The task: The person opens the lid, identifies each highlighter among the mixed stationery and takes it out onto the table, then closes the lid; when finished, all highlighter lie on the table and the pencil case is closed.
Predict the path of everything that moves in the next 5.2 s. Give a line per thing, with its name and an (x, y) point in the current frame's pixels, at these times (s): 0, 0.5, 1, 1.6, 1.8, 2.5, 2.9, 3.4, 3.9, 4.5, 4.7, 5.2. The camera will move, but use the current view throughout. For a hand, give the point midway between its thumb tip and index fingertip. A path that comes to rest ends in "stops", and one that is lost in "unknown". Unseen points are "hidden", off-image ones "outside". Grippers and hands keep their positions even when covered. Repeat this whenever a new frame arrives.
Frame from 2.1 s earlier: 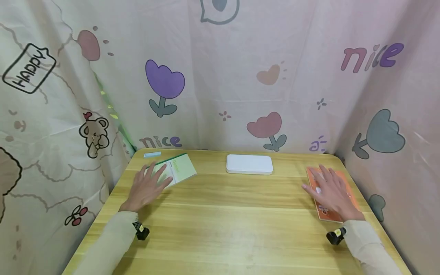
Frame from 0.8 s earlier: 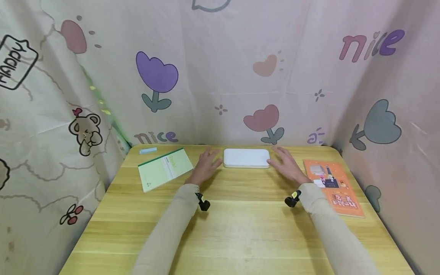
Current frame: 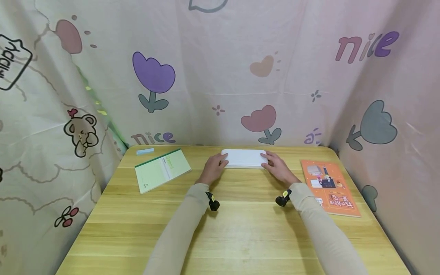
white plastic pencil case: (244, 158) (245, 163) (247, 175) (255, 189) (257, 191) (257, 192) (258, 192) (258, 191) (259, 191) (257, 187) stops
left hand: (224, 158) (224, 164) (226, 177) (231, 193) (232, 195) (252, 195) (256, 197) (257, 193) (247, 191) (239, 170) (238, 165) (230, 159)
right hand: (259, 159) (260, 165) (264, 177) (274, 192) (275, 194) (257, 194) (256, 193) (255, 192) (271, 188) (276, 190) (271, 187) (274, 183)

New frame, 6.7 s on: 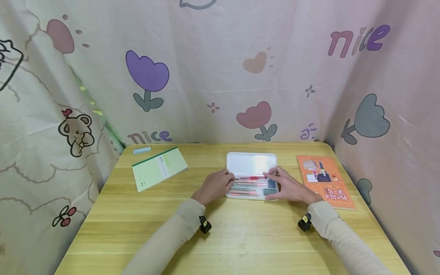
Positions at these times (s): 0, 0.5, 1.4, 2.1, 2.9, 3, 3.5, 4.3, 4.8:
peach highlighter: hidden (243, 180) (226, 173) (201, 180) stops
left hand: (229, 184) (229, 183) (213, 173) (187, 182) (187, 182) (187, 182) (197, 180) (229, 188) (230, 188)

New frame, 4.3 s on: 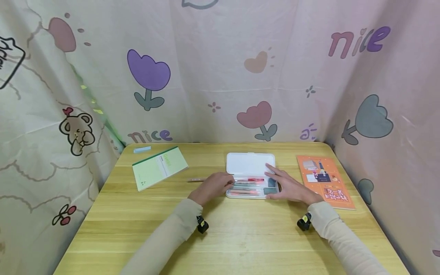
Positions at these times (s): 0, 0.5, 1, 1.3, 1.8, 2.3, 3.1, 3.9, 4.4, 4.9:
green highlighter: (241, 185) (242, 184) (230, 177) (211, 178) (201, 187) (201, 186) (197, 188) stops
peach highlighter: hidden hidden hidden hidden hidden hidden hidden hidden (247, 183) (238, 174)
left hand: (229, 187) (231, 187) (217, 180) (197, 181) (186, 189) (187, 189) (208, 184) (236, 186) (234, 186) (224, 178)

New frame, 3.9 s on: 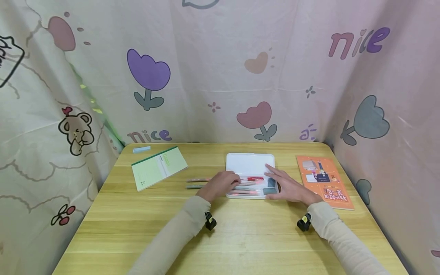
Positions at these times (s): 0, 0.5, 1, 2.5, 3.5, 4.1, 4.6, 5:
peach highlighter: hidden (246, 183) (236, 175) (199, 197) stops
left hand: (236, 186) (233, 186) (224, 178) (182, 198) (183, 194) (221, 190) (227, 193) (230, 194)

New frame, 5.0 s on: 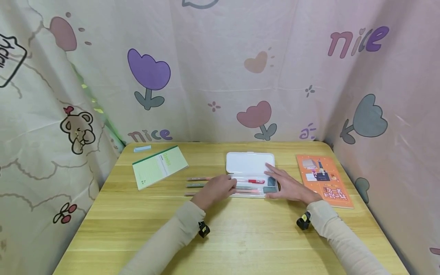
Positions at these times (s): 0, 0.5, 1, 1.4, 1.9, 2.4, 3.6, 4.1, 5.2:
peach highlighter: (245, 191) (245, 191) (233, 181) (198, 180) (195, 203) (200, 204) stops
peach highlighter: hidden hidden (244, 193) (244, 193) (244, 193) (244, 193) (244, 193) (244, 193) (225, 184)
left hand: (230, 192) (232, 192) (217, 182) (182, 183) (176, 206) (181, 208) (195, 197) (228, 194) (207, 184)

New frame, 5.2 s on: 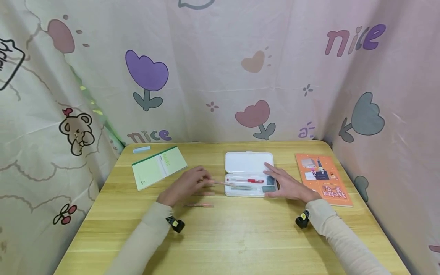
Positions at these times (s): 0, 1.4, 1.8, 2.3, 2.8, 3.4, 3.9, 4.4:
peach highlighter: (223, 183) (165, 195) stops
left hand: (206, 184) (149, 199) (149, 198) (158, 190) (213, 188) (226, 192) (228, 194) (229, 189)

